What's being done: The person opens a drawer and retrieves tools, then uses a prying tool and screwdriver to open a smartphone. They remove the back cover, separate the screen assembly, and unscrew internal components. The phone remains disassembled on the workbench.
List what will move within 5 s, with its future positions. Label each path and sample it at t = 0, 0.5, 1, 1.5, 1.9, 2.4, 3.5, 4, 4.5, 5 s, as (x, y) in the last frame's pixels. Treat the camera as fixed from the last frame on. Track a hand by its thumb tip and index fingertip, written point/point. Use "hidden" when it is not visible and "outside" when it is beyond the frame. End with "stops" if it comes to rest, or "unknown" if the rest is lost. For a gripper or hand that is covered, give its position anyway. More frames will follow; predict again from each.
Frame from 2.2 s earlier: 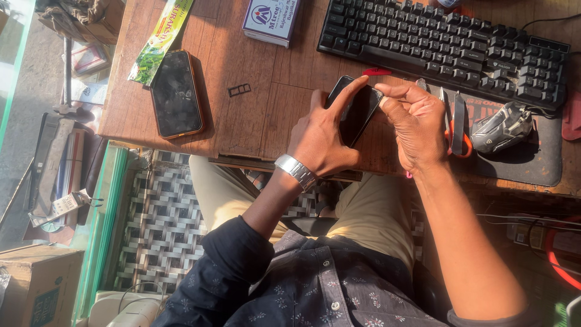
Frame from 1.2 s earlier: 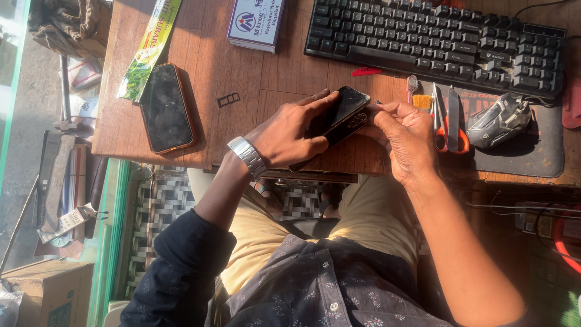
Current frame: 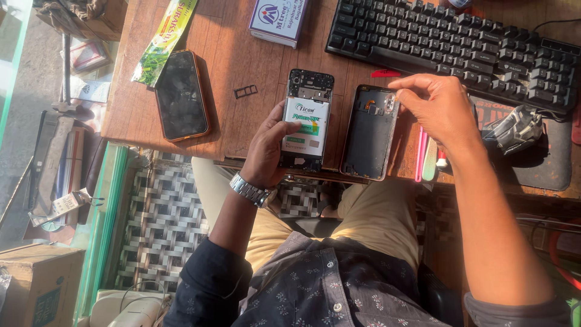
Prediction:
smartphone body with white and green battery: (306, 120) (308, 120) (315, 123) (317, 125) (320, 125) (321, 123) (299, 141) (257, 170) (257, 151) (287, 141)
black phone back cover: (369, 133) (362, 140) (362, 140) (362, 140) (362, 140) (362, 140) (348, 127) (298, 114) stops
small black SIM tray: (245, 91) (245, 91) (245, 91) (245, 91) (245, 91) (245, 91) (245, 91) (245, 91) (269, 86) (315, 108)
left hand: (296, 126)/(302, 99) (302, 125)/(304, 99) (307, 129)/(308, 101) (313, 132)/(315, 104) (314, 133)/(315, 104) (316, 133)/(313, 103) (295, 149)/(292, 122) (254, 174)/(251, 148) (255, 155)/(250, 129) (278, 138)/(280, 120)
right hand: (402, 95)/(395, 88) (391, 95)/(390, 85) (344, 129)/(328, 109) (363, 108)/(365, 82) (348, 113)/(351, 88) (356, 118)/(355, 96) (363, 145)/(373, 117) (288, 100)/(285, 83) (265, 83)/(269, 81) (324, 113)/(325, 99)

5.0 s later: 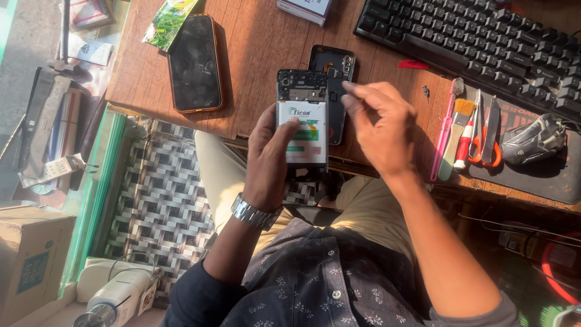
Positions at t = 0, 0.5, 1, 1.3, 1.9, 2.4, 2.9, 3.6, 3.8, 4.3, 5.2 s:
smartphone body with white and green battery: (302, 125) (380, 123) (395, 121) (370, 109) (375, 109) (377, 105) (373, 103) stops
black phone back cover: (333, 91) (333, 91) (319, 88) (271, 77) (261, 74) stops
small black SIM tray: (338, 94) (261, 78) stops
wooden drawer: (334, 165) (334, 165) (334, 165) (334, 165) (334, 165) (334, 165) (334, 165) (299, 158) (301, 161) (295, 195) (294, 202)
left hand: (294, 121)/(296, 102) (360, 123)/(353, 93) (332, 129)/(318, 100) (290, 114)/(275, 90) (346, 2)/outside outside (303, 182)/(302, 161) (299, 167)/(301, 146) (301, 166)/(300, 159) (289, 242)/(291, 234) (273, 192)/(251, 170)
right hand: (345, 100)/(347, 85) (390, 140)/(393, 121) (403, 136)/(409, 117) (380, 122)/(388, 105) (383, 122)/(389, 104) (383, 120)/(389, 104) (380, 113)/(381, 101) (377, 109)/(389, 111) (377, 108)/(390, 110) (380, 106)/(399, 109) (383, 111)/(397, 112)

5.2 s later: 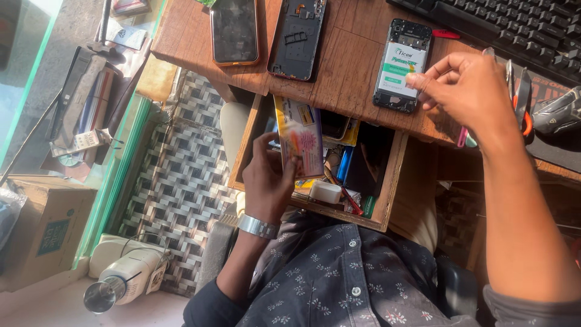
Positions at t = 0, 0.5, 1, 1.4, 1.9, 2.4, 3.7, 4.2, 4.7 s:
smartphone body with white and green battery: (403, 65) (403, 66) (403, 66) (403, 66) (403, 66) (403, 66) (497, 53) (419, 82) (395, 85)
colourful purple and yellow flat box: (299, 138) (268, 118) (272, 121) (283, 132) (286, 127) stops
white padded packet with blue print: hidden hidden hidden hidden (316, 159) (331, 133) (344, 96) (376, 83) (383, 87)
left hand: (296, 158)/(276, 136) (233, 108)/(229, 103) (242, 105)/(243, 103) (274, 172)/(278, 124) (280, 168)/(287, 153) (307, 140)/(314, 120) (340, 116)/(308, 83) (373, 115)/(351, 67) (370, 113)/(365, 106)
right hand: (412, 81)/(425, 84) (343, 163)/(346, 155) (294, 137)/(294, 125) (304, 161)/(305, 155) (341, 195)/(336, 182) (361, 193)/(360, 180) (521, 62)/(517, 58) (436, 88)/(429, 79) (400, 92)/(405, 82)

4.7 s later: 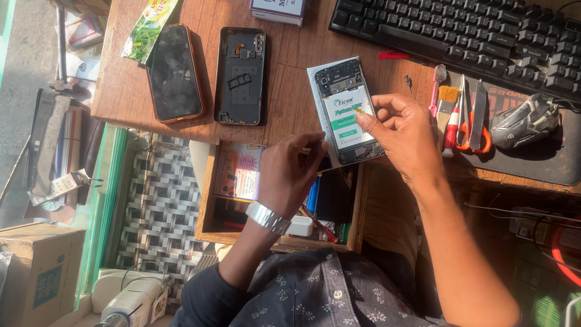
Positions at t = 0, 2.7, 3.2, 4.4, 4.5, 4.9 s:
smartphone body with white and green battery: (350, 112) (333, 122) (334, 122) (337, 120) stops
left hand: (327, 145)/(323, 135) (214, 158)/(193, 117) (307, 91)/(301, 76) (305, 105)/(310, 73) (305, 104)/(309, 72) (300, 111)/(303, 61)
right hand: (356, 117)/(362, 104) (348, 119)/(354, 110) (348, 109)/(355, 110) (352, 112)/(359, 109) stops

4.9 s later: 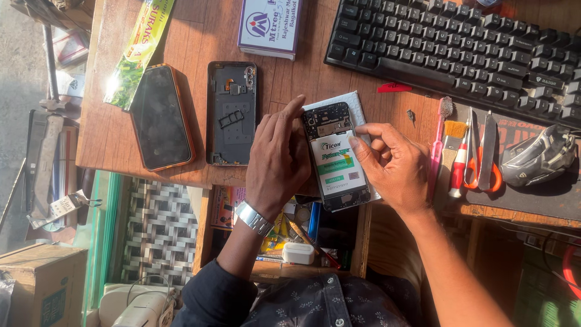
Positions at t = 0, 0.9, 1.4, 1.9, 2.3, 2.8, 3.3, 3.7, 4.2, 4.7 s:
smartphone body with white and green battery: (337, 156) (338, 154) (337, 154) (339, 154) (337, 155) (341, 156) (339, 153) (341, 144) (334, 146) (332, 145)
red and white screwdriver: (460, 163) (460, 163) (460, 163) (460, 163) (460, 163) (460, 163) (460, 160) (455, 170) (535, 166) (540, 182)
left hand: (297, 142)/(297, 95) (285, 143)/(289, 97) (286, 142)/(289, 99) (290, 140)/(289, 99) (311, 138)/(299, 105) (321, 147)/(309, 118) (317, 135)/(307, 113) (379, 158)/(310, 107) (373, 162)/(313, 108) (348, 182)/(322, 94)
right hand: (354, 142)/(358, 133) (342, 151)/(341, 128) (340, 153)/(345, 126) (346, 143)/(348, 122) (382, 151)/(391, 129) (478, 182)/(488, 164) (446, 188)/(465, 178) (450, 193)/(472, 182) (538, 189)/(577, 178) outside

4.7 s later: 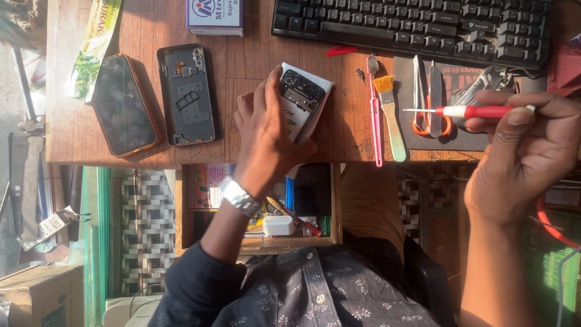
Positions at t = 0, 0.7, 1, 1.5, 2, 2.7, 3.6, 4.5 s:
smartphone body with white and green battery: (292, 114) (283, 126) (280, 129) (281, 129) (281, 129) (279, 129) (274, 129) (274, 130)
red and white screwdriver: (472, 112) (345, 87) (328, 83) (325, 85) (332, 79) (320, 90) hidden (311, 95)
left hand: (314, 149)/(274, 64) (314, 147)/(284, 101) (313, 151)/(286, 103) (315, 151)/(287, 103) (313, 150)/(286, 102) (313, 151)/(285, 103) (318, 121)/(314, 92) (318, 123)/(313, 99)
right hand: (513, 112)/(515, 109) (338, 89)/(355, 76) (323, 86)/(332, 69) (325, 82)/(325, 73) (323, 91)/(346, 75) (323, 95)/(336, 83) (326, 98)/(335, 85) (317, 101)/(311, 82)

